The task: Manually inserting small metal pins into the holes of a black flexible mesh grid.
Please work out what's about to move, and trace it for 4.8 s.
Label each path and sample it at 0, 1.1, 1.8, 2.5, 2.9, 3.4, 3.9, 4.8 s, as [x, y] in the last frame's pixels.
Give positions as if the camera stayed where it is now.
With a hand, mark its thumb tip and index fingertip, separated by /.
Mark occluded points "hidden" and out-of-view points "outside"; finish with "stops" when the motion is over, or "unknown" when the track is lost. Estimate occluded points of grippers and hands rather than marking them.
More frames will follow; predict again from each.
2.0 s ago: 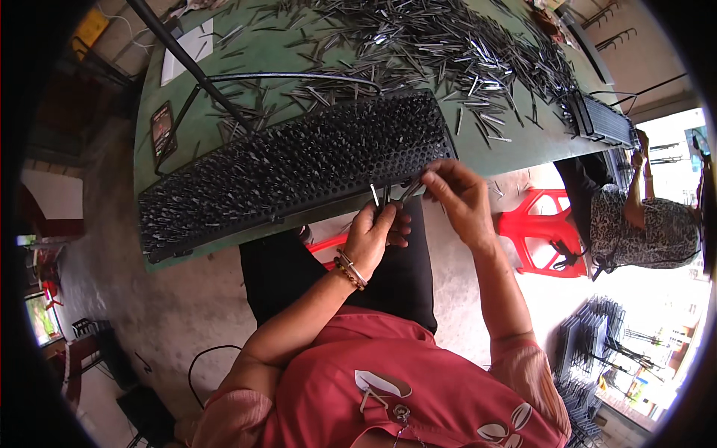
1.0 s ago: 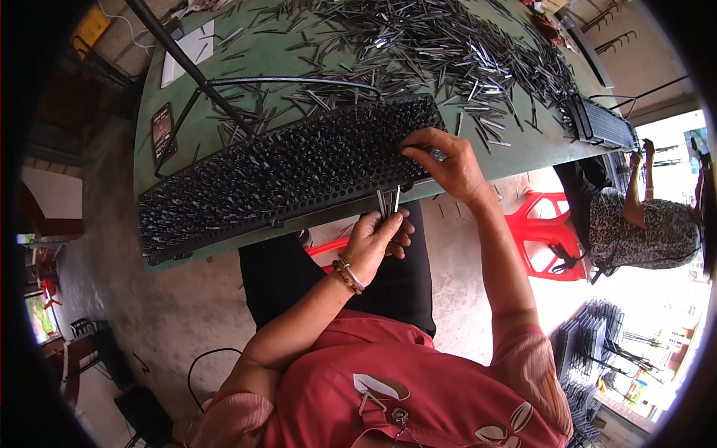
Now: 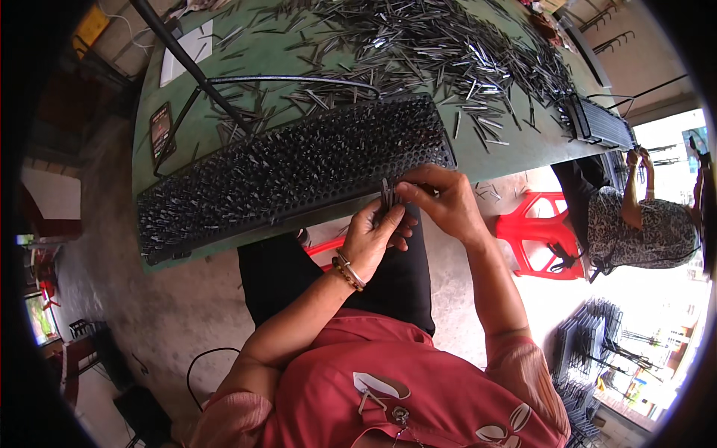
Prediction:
small bunch of metal pins: [388, 196] [395, 192] [401, 193] [403, 183] [403, 187] [407, 188] [410, 192] [449, 161]
left hand: [398, 206]/[407, 205] [402, 205]/[414, 202] [406, 206]/[418, 204] [416, 198]/[428, 198] [413, 203]/[425, 204] [415, 206]/[425, 205] [417, 210]/[425, 209] [428, 224]/[430, 211]
right hand: [406, 186]/[405, 180] [428, 145]/[426, 134] [421, 160]/[418, 147] [447, 142]/[447, 131] [444, 144]/[440, 133] [436, 152]/[433, 138] [433, 149]/[430, 135] [452, 152]/[454, 150]

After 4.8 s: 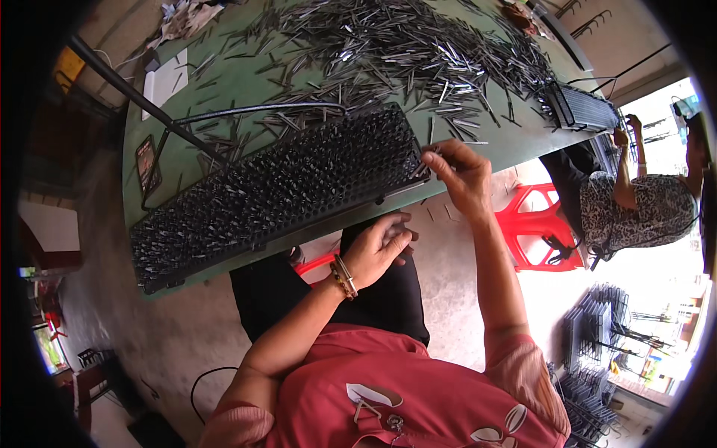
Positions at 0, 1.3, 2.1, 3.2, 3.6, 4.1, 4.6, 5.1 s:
large bunch of metal pins: hidden hidden hidden hidden [463, 70] [459, 94] [457, 126] [393, 244]
left hand: [407, 235]/[409, 221] [408, 241]/[413, 231] [430, 243]/[434, 234] [463, 59]/[470, 70] [448, 49]/[459, 56] [446, 56]/[453, 74] [460, 109]/[461, 120] [407, 258]/[416, 254]
right hand: [423, 160]/[425, 157] [413, 163]/[410, 149] [461, 112]/[462, 84] [466, 84]/[469, 82] [506, 74]/[492, 68] [479, 89]/[461, 77] [476, 112]/[443, 110] [403, 207]/[395, 206]

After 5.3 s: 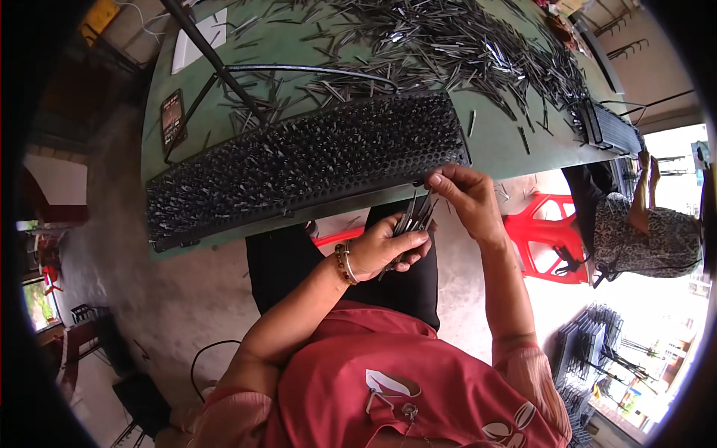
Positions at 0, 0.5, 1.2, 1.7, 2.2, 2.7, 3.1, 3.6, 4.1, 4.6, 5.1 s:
large bunch of metal pins: [413, 220] [409, 223] [396, 226] [395, 227] [390, 223] [391, 222] [391, 223] [391, 226] [392, 230] [402, 229] [407, 225]
left hand: [426, 236]/[435, 231] [417, 242]/[427, 232] [409, 238]/[420, 231] [408, 238]/[418, 232] [407, 229]/[418, 221] [409, 221]/[420, 212] [410, 229]/[418, 217] [411, 233]/[419, 225] [412, 229]/[423, 222] [422, 238]/[427, 235] [425, 230]/[432, 221]
right hand: [433, 180]/[426, 179] [420, 188]/[416, 177] [416, 148]/[417, 135] [406, 163]/[404, 149] [412, 186]/[413, 181] [433, 150]/[435, 147] [419, 153]/[418, 144] [416, 155]/[416, 145] [420, 157]/[419, 141] [407, 207]/[405, 202] [446, 147]/[445, 140]

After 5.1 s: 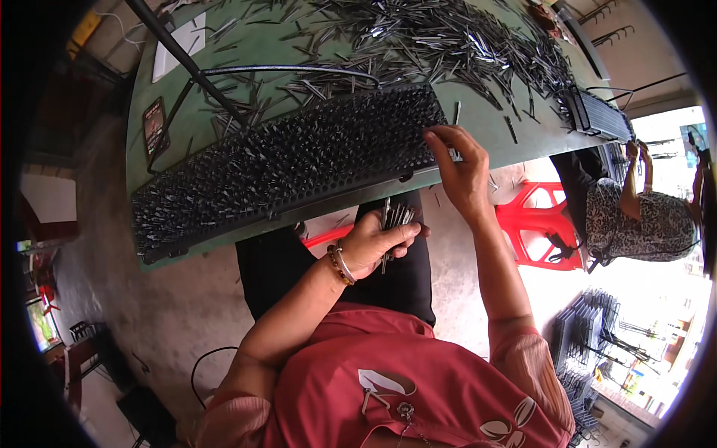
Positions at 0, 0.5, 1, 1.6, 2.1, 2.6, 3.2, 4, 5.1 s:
right hand: [432, 140]/[430, 133] [414, 173]/[415, 160] [447, 139]/[444, 136] [439, 135]/[436, 127] [439, 129]/[435, 122] [433, 137]/[429, 130] [426, 149]/[423, 137] [418, 191]/[417, 180] [440, 143]/[440, 129]

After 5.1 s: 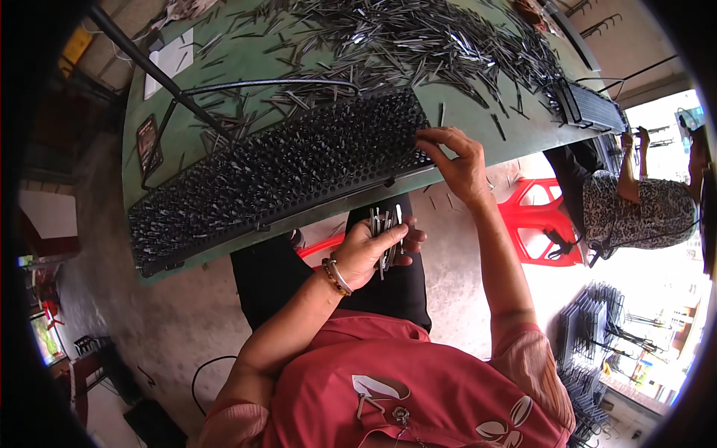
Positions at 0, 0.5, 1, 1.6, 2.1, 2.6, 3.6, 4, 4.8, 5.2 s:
large bunch of metal pins: [387, 228] [387, 231] [385, 221] [392, 233] [380, 225] [363, 227] stops
left hand: [402, 225]/[413, 223] [404, 228]/[414, 224] [404, 223]/[414, 212] [407, 236]/[417, 228] [396, 226]/[408, 220] [378, 225]/[389, 224] [371, 225]/[384, 223] [374, 227]/[388, 224] [379, 225]/[392, 219] [378, 222]/[392, 215]
right hand: [423, 146]/[422, 132] [422, 149]/[417, 136] [411, 189]/[410, 182] [444, 137]/[443, 125] [413, 183]/[413, 174] [381, 208]/[381, 205] [376, 166]/[371, 154] [366, 173]/[360, 159] [392, 154]/[392, 138] [384, 169]/[383, 156]

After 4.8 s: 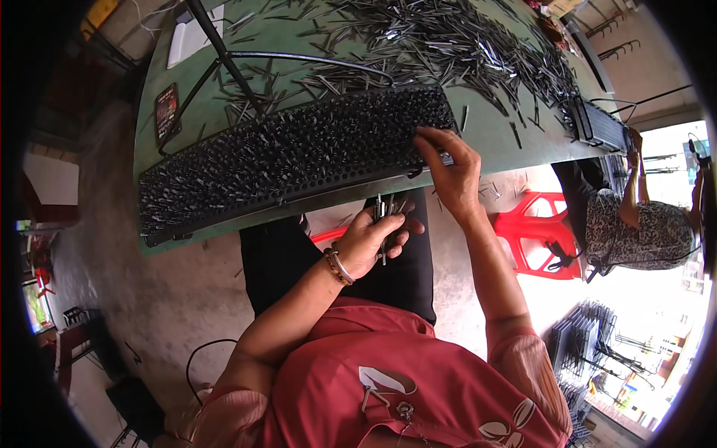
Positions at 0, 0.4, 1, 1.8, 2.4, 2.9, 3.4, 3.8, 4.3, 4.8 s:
large bunch of metal pins: [387, 218] [386, 215] [395, 221] [390, 215] [394, 222] [396, 214] [406, 216] [398, 214] [396, 211] [403, 214]
left hand: [402, 213]/[414, 210] [402, 210]/[414, 206] [414, 219]/[425, 211] [412, 216]/[419, 200] [407, 222]/[418, 211] [412, 217]/[421, 204] [425, 216]/[432, 209] [416, 212]/[426, 205] [412, 205]/[423, 199] [422, 209]/[433, 206]
right hand: [422, 146]/[422, 131] [413, 160]/[413, 147] [436, 145]/[434, 138] [417, 201]/[415, 199] [436, 145]/[439, 132] [419, 186]/[419, 180] [446, 146]/[451, 133] [435, 149]/[437, 133] [426, 172]/[429, 163] [447, 167]/[443, 166]

